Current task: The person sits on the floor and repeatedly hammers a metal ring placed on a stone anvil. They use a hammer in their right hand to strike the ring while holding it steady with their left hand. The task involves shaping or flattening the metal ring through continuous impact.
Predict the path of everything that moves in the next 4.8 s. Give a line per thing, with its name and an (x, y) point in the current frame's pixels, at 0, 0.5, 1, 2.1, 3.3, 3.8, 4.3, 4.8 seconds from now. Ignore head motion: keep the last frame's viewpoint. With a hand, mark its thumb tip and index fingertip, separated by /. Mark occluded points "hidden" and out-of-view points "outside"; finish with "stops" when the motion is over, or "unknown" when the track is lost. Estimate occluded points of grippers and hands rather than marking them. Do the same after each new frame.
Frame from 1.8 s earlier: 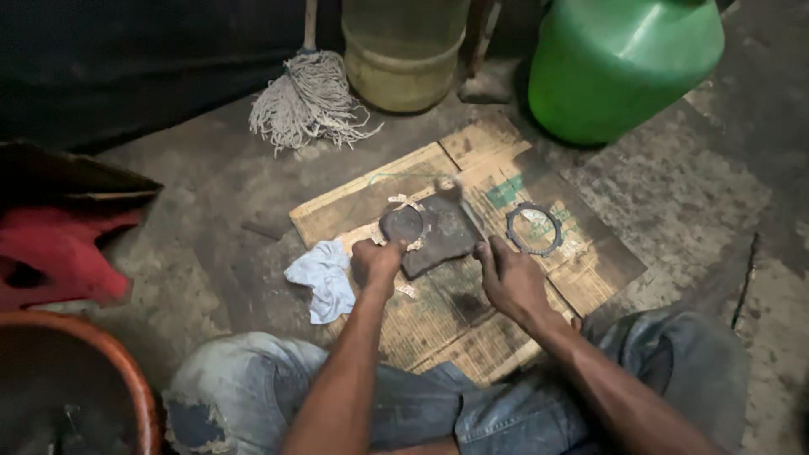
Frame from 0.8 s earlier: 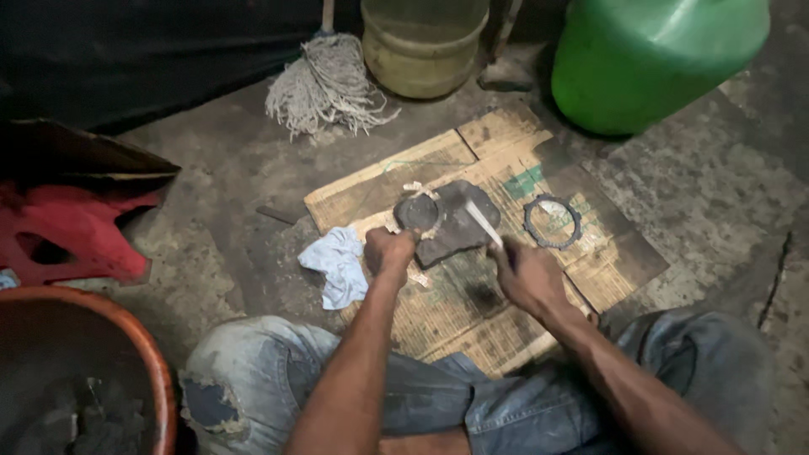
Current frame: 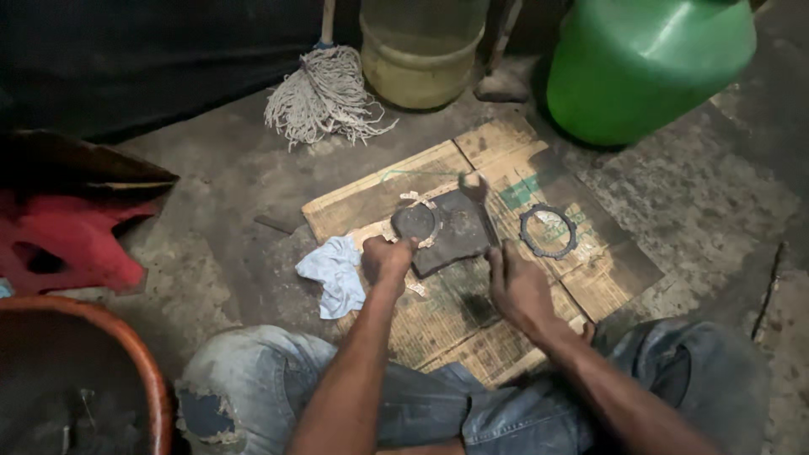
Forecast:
steel open-end wrench: (487, 224) (455, 248) (485, 225) (478, 238) (490, 221) (464, 253) (471, 245) (480, 225)
right hand: (492, 254)/(499, 260) (469, 275)/(478, 276) (493, 251)/(500, 258) (487, 259)/(493, 251) (495, 251)/(495, 256) (475, 278)/(483, 278) (481, 270)/(488, 269) (491, 253)/(493, 250)

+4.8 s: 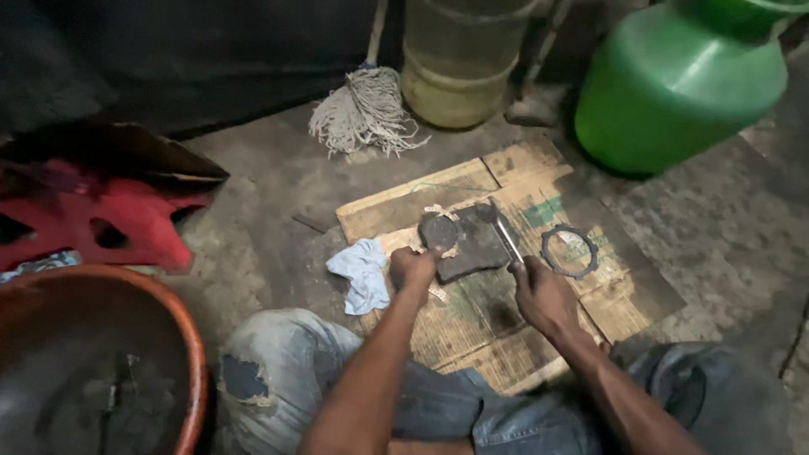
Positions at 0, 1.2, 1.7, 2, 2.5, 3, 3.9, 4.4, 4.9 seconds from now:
steel open-end wrench: (508, 240) (508, 237) (486, 264) (501, 246) (483, 262) (494, 252) (522, 239) (483, 264) (509, 234)
right hand: (517, 266)/(520, 265) (514, 269)/(516, 270) (497, 296)/(502, 287) (504, 271)/(510, 271) (493, 286)/(501, 282) (502, 276)/(508, 276) (517, 263)/(519, 268) (495, 286)/(506, 289) (514, 256)/(517, 261)

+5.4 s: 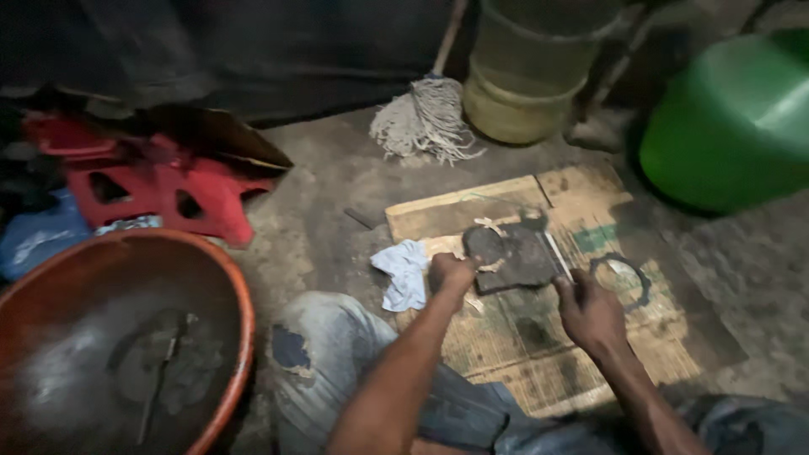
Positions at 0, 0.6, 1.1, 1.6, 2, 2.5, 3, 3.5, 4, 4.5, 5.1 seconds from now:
steel open-end wrench: (559, 257) (533, 281) (571, 245) (573, 255) (544, 274) (554, 265) (565, 248) (555, 267) (537, 275) (560, 252) (532, 281)
right hand: (558, 280)/(573, 272) (536, 312)/(549, 305) (574, 278)/(577, 275) (566, 282)/(570, 283) (549, 292)/(555, 292) (558, 290)/(566, 294) (572, 279)/(571, 284) (554, 286)/(555, 289) (551, 304)/(558, 304) (563, 284)/(568, 285) (532, 317)/(546, 305)

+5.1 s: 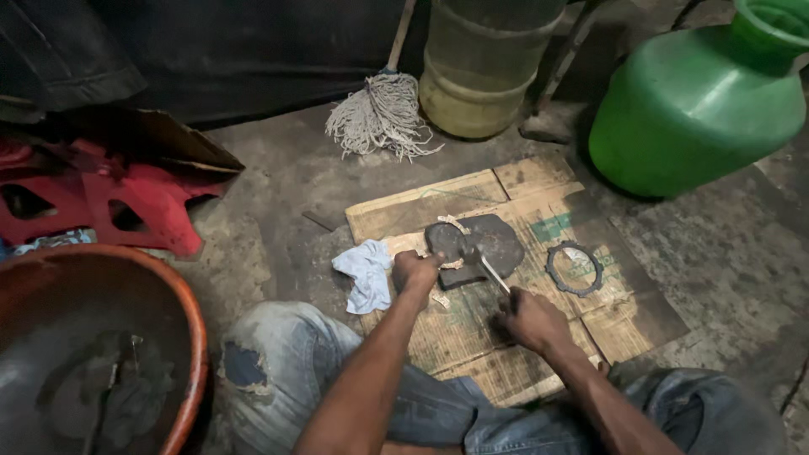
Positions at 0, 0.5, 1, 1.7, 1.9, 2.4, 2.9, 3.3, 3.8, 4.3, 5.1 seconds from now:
steel open-end wrench: (493, 274) (516, 256) (508, 247) (521, 241) (500, 267) (512, 250) (494, 271) (494, 272) (503, 260) (510, 249) (492, 271)
right hand: (495, 310)/(508, 296) (520, 279)/(524, 282) (513, 277)/(516, 277) (527, 269)/(523, 271) (508, 288)/(518, 292) (517, 276)/(520, 278) (500, 305)/(511, 299) (500, 298)/(508, 300) (510, 282)/(514, 287) (515, 276)/(516, 280) (491, 306)/(507, 298)

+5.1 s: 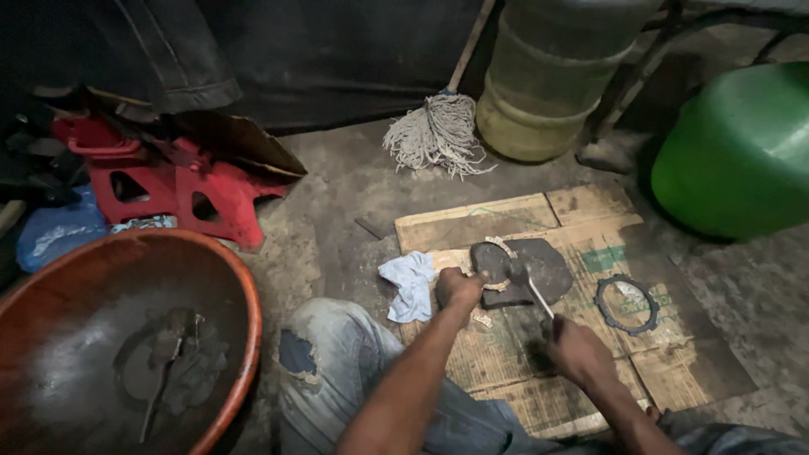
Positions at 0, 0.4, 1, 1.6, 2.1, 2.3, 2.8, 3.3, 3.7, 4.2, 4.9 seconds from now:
steel open-end wrench: (538, 297) (540, 298) (572, 279) (562, 281) (537, 297) (553, 279) (534, 299) (558, 276) (550, 286) (544, 291) (550, 288)
right hand: (535, 333)/(552, 326) (549, 327)/(557, 327) (570, 307)/(567, 307) (566, 308)/(562, 308) (545, 324)/(553, 329) (560, 309)/(558, 312) (545, 321)/(552, 326) (565, 305)/(562, 310) (552, 306)/(558, 315) (553, 316)/(560, 321) (560, 318)/(565, 315)

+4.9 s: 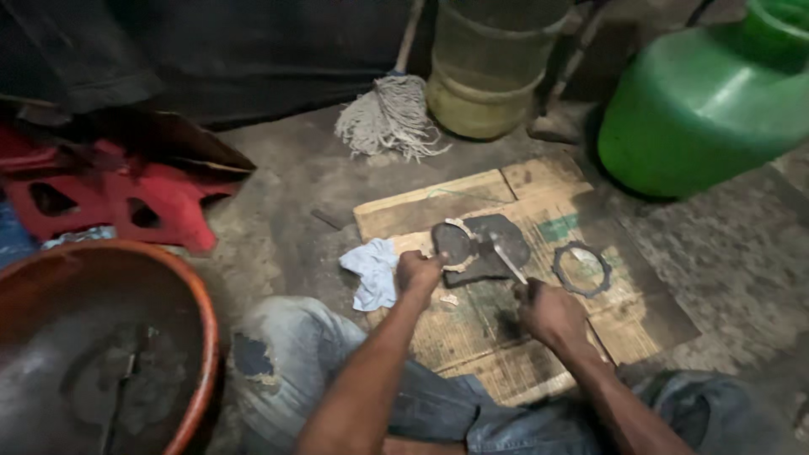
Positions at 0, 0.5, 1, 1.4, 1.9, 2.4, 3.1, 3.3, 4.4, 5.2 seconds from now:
steel open-end wrench: (509, 264) (523, 240) (528, 247) (507, 265) (509, 257) (518, 265) (523, 266) (522, 253) (534, 243) (506, 270)
right hand: (520, 293)/(525, 289) (530, 264)/(534, 269) (529, 273)/(531, 273) (513, 285)/(522, 291) (519, 280)/(520, 286) (517, 277)/(520, 286) (517, 284)/(527, 289) (529, 279)/(528, 283) (537, 273)/(540, 277) (512, 287)/(519, 298)

